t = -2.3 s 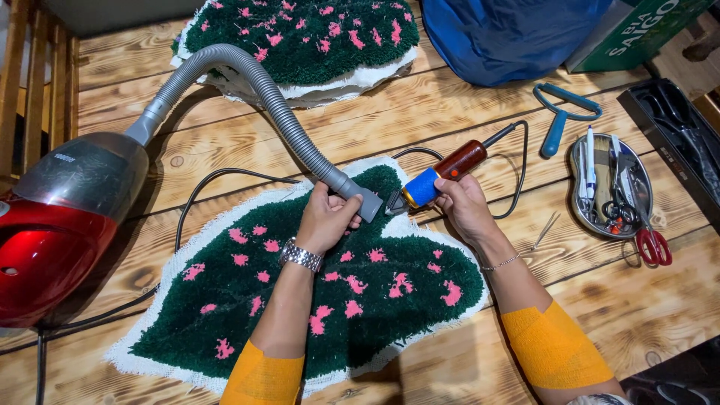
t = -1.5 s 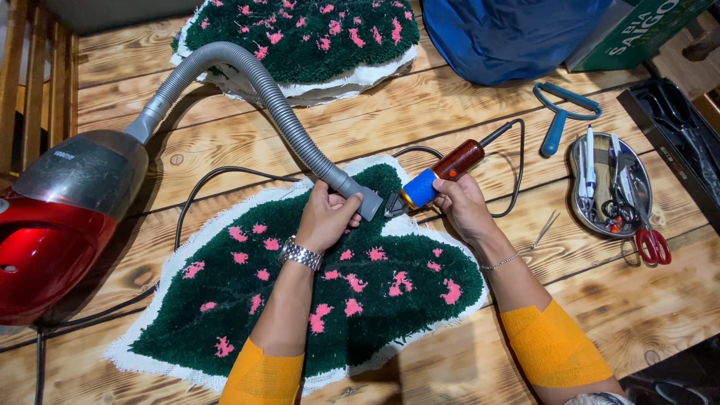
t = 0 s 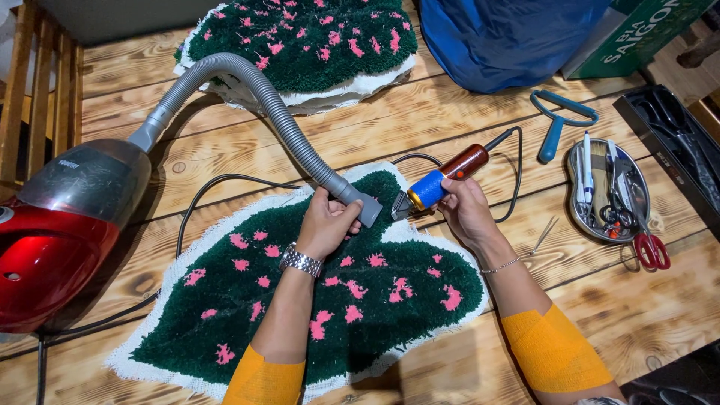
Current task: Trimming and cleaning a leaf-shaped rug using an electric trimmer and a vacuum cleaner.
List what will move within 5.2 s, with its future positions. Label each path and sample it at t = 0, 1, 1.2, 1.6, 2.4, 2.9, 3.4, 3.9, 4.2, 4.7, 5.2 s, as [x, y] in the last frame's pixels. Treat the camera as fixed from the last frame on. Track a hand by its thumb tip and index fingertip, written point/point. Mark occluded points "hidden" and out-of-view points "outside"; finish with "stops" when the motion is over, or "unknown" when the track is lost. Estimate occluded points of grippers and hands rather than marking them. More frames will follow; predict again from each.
red electric trimmer with blue tape: [444, 178] [442, 179] [441, 179] [442, 178] [448, 178] [453, 181] [456, 179] [458, 175] [457, 174] [459, 173] [470, 173]
grey vacuum hose with nozzle: [273, 108] [276, 109] [274, 109] [274, 110] [288, 110] [285, 116] [275, 116] [248, 121] [220, 135] [197, 145] [171, 157]
left hand: [361, 203]/[348, 191] [361, 202]/[348, 192] [360, 202]/[348, 191] [359, 201]/[347, 190] [359, 197]/[355, 194] [356, 200]/[346, 186] [350, 197]/[339, 182] [324, 199]/[317, 186] [275, 215]/[273, 201] [183, 246]/[194, 239] [170, 250]/[196, 229]
right hand: [446, 180]/[441, 176] [443, 179]/[439, 176] [443, 179]/[442, 179] [444, 177]/[444, 178] [456, 166]/[444, 173] [464, 162]/[450, 174] [467, 161]/[451, 171] [464, 163]/[452, 169] [462, 164]/[454, 167] [462, 167]/[453, 168] [469, 163]/[463, 166]

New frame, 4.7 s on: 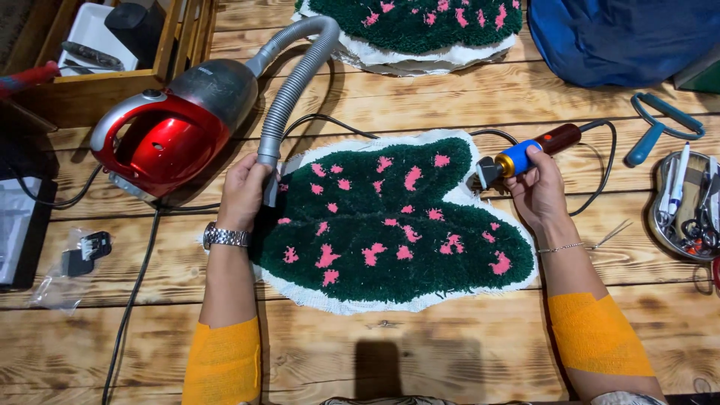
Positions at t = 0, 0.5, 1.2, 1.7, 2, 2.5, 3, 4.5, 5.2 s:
red electric trimmer with blue tape: [529, 153] [533, 159] [458, 145] [451, 144] [441, 146] [447, 151] [425, 156] [563, 161] [550, 170]
grey vacuum hose with nozzle: [297, 81] [273, 87] [305, 90] [280, 93] [278, 94] [274, 95] [271, 95] [322, 94] [348, 92]
left hand: [267, 165]/[276, 163] [258, 164]/[280, 154] [310, 188]/[313, 164] [323, 187]/[306, 153] [323, 187]/[303, 154] [322, 181]/[304, 154] [318, 180]/[307, 157] [300, 172]/[306, 160] [318, 187]/[324, 166]
right hand: [533, 146]/[524, 148] [542, 143]/[535, 147] [453, 137]/[456, 148] [444, 136]/[451, 146] [434, 140]/[441, 149] [442, 145]/[453, 151] [420, 148]/[430, 156] [548, 158]/[562, 155] [622, 169]/[649, 170]

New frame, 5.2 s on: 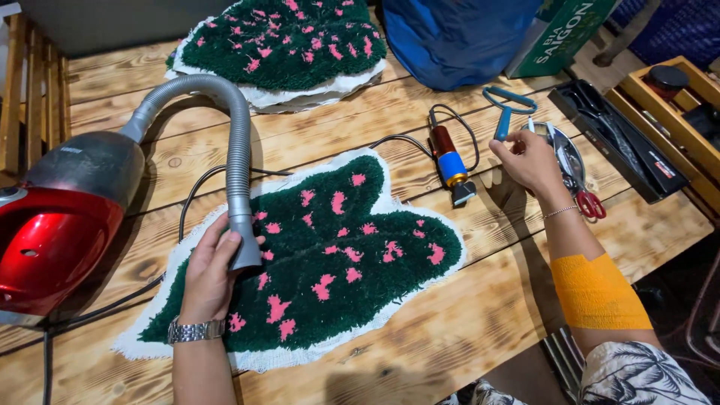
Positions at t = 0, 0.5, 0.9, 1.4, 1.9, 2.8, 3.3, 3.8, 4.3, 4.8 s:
metal tweezers: [504, 204] [504, 204] [511, 202] [485, 180] [420, 199] [384, 219] [384, 217] [385, 228] [384, 229] [395, 215]
left hand: [235, 234]/[235, 211] [29, 280]/[18, 278] [25, 249]/[8, 243] outside [353, 279]/[325, 232] [379, 287]/[344, 228] stops
right hand: [491, 145]/[509, 141] [590, 146]/[596, 150] [511, 187]/[523, 181] [497, 174]/[488, 170] [409, 200]/[397, 202] [379, 232]/[374, 225] [381, 225]/[376, 219] [382, 240]/[379, 238] [383, 237]/[377, 233] [389, 226]/[386, 223]

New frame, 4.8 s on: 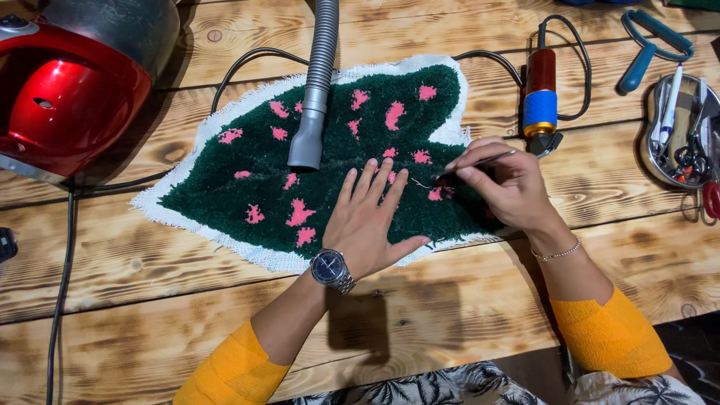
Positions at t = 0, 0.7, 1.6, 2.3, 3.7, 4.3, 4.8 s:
right hand: [457, 178]/[455, 173] [457, 174]/[453, 169] [461, 168]/[459, 159] [455, 174]/[450, 165] [456, 182]/[452, 173] [460, 177]/[454, 168] [454, 182]/[451, 175]

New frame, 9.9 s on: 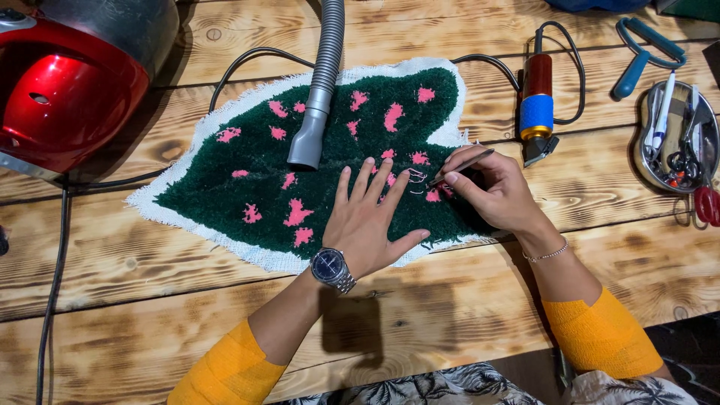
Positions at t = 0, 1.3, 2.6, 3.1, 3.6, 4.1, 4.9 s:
metal tweezers: [461, 166] [471, 148] stops
left hand: [426, 235]/[404, 170] [424, 191]/[424, 188] [441, 202]/[431, 193] [433, 188]/[426, 187] [433, 195]/[430, 191] [437, 197]/[430, 193] [441, 202]/[430, 191]
right hand: [449, 179]/[448, 172] [459, 156]/[457, 148] stops

